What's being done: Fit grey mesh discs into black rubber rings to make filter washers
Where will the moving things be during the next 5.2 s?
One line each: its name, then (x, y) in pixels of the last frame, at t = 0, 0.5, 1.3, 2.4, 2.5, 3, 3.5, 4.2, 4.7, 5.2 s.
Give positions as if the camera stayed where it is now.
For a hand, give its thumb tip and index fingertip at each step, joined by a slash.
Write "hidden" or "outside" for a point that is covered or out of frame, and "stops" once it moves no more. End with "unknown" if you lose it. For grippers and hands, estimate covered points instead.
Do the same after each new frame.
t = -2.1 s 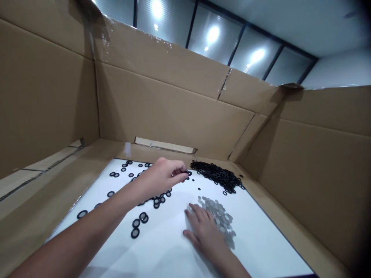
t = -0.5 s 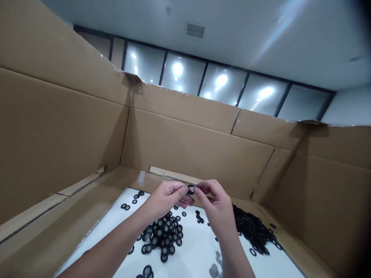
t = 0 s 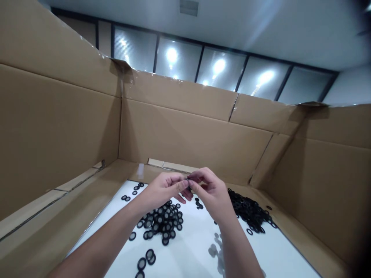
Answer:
black rubber ring: (187, 181) (187, 184) (188, 187) (184, 191) (183, 190) (186, 181) (185, 185) (181, 184) (182, 187) (177, 194)
grey mesh disc: (188, 181) (187, 183) (188, 187) (183, 190) (183, 190) (186, 181) (185, 185) (180, 184) (182, 187) (177, 194)
left hand: (191, 181)/(194, 191) (191, 182)/(191, 194) (191, 187)/(185, 193) (186, 190)/(181, 196) (185, 191)/(179, 197) (190, 184)/(188, 188) (189, 186)/(179, 192) (186, 187)/(183, 191) (188, 190)/(176, 193) (181, 197)/(174, 199)
right hand: (190, 180)/(189, 180) (190, 177)/(196, 193) (191, 177)/(193, 194) (187, 183)/(194, 198) (186, 183)/(194, 198) (194, 177)/(193, 192) (191, 179)/(192, 195) (187, 181)/(193, 197) (187, 182)/(190, 199) (181, 189)/(188, 205)

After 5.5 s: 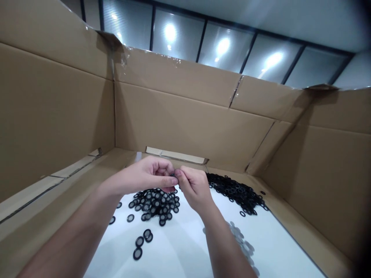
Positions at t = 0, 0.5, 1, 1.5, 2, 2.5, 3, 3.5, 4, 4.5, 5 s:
black rubber ring: (176, 178) (175, 181) (175, 181) (175, 176) (176, 171) (177, 172) (179, 201) (183, 241) hidden hidden hidden
grey mesh disc: (173, 180) (174, 181) (174, 178) (174, 176) (175, 171) (176, 172) (179, 201) (183, 241) hidden hidden hidden
left hand: (179, 181)/(170, 182) (177, 182)/(167, 183) (178, 182)/(168, 185) (179, 175)/(174, 178) (179, 171)/(179, 174) (180, 171)/(176, 176) (168, 162)/(171, 160) (172, 165)/(173, 166) outside outside outside
right hand: (176, 171)/(183, 187) (177, 172)/(181, 190) (176, 172)/(183, 189) (185, 167)/(183, 177) (178, 177)/(172, 168) (174, 175)/(179, 169) (185, 167)/(193, 168) (234, 174)/(237, 180) outside/(240, 277) outside outside

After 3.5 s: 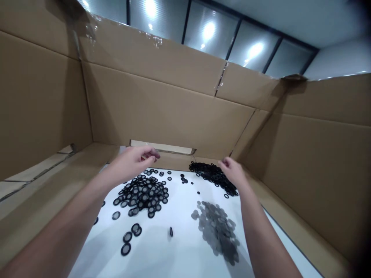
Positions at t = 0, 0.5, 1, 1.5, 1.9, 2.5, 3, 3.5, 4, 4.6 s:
black rubber ring: (171, 232) hidden hidden hidden hidden (144, 182) hidden hidden hidden hidden
black rubber ring: (226, 195) (226, 195) (226, 195) (226, 195) (226, 195) (228, 196) (207, 179) (189, 158) (176, 156) (176, 149)
grey mesh disc: hidden hidden hidden hidden hidden hidden hidden hidden (193, 177) (180, 146)
left hand: (157, 157)/(159, 158) outside outside outside outside (146, 183)/(150, 183) (208, 187)/(205, 186) (186, 163)/(177, 172) (173, 158)/(161, 171) (174, 152)/(177, 158)
right hand: (219, 162)/(222, 167) (228, 254)/(225, 252) outside outside outside (229, 196)/(228, 198) (213, 177)/(210, 179) (197, 213)/(196, 213) (195, 180)/(193, 181) (188, 148)/(180, 146)

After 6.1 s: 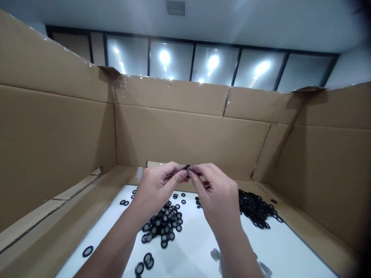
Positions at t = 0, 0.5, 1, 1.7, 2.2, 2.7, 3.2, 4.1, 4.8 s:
black rubber ring: (186, 168) (187, 173) (187, 172) (188, 174) (189, 181) (178, 187) (187, 183) (183, 185) (175, 188)
grey mesh disc: (188, 169) (187, 173) (187, 172) (188, 174) (189, 181) (178, 187) (187, 182) (182, 185) (175, 188)
left hand: (186, 173)/(190, 174) (188, 174)/(192, 175) (188, 172)/(193, 175) (190, 173)/(191, 174) (191, 180)/(190, 184) (180, 189)/(181, 193) (191, 182)/(184, 193) (187, 184)/(184, 191) (178, 190)/(177, 194)
right hand: (193, 173)/(188, 173) (193, 173)/(191, 174) (193, 169)/(195, 184) (194, 169)/(195, 185) (196, 171)/(197, 187) (182, 178)/(188, 192) (191, 171)/(194, 190) (187, 178)/(193, 194) (179, 184)/(188, 196)

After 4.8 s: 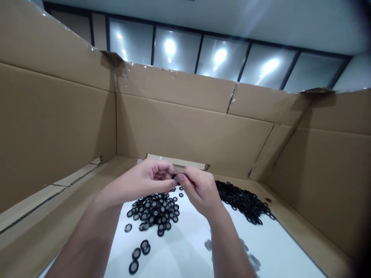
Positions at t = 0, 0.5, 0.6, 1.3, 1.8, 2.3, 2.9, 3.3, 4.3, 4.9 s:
black rubber ring: (176, 180) (181, 186) (176, 187) (181, 181) (171, 182) (177, 185) (178, 177) (177, 175) (183, 170) (184, 172)
grey mesh disc: (176, 181) (180, 186) (175, 187) (173, 184) (171, 182) (174, 180) (178, 177) (176, 175) (183, 170) (184, 172)
left hand: (179, 182)/(178, 186) (184, 187)/(172, 191) (180, 186)/(168, 188) (183, 182)/(178, 188) (175, 185)/(164, 187) (183, 185)/(171, 190) (181, 178)/(178, 178) (178, 175)/(180, 177) (181, 170)/(182, 180) (184, 171)/(177, 184)
right hand: (180, 176)/(188, 189) (185, 175)/(188, 192) (190, 173)/(191, 192) (182, 174)/(191, 191) (210, 167)/(209, 190) (179, 177)/(189, 193) (180, 178)/(182, 180) (178, 182)/(170, 167) (187, 166)/(188, 182) (188, 166)/(189, 185)

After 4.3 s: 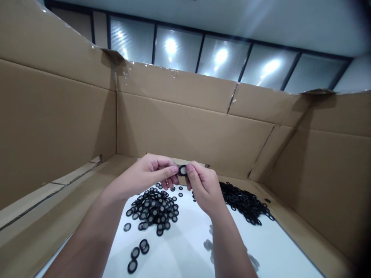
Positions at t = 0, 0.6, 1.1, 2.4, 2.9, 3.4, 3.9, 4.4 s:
black rubber ring: (183, 170) (184, 172) (187, 164) (184, 166) (183, 166) (182, 166) (186, 171) (185, 172)
left hand: (182, 169)/(182, 180) (184, 171)/(177, 184) (187, 161)/(181, 178) (183, 159)/(175, 176) (191, 164)/(183, 178) (186, 166)/(184, 156) (190, 170)/(189, 158) (188, 171)/(190, 159)
right hand: (187, 166)/(187, 182) (189, 166)/(189, 185) (192, 163)/(190, 182) (190, 164)/(182, 178) (197, 164)/(192, 178) (186, 169)/(183, 169) (183, 177)/(187, 168) (182, 176)/(188, 169)

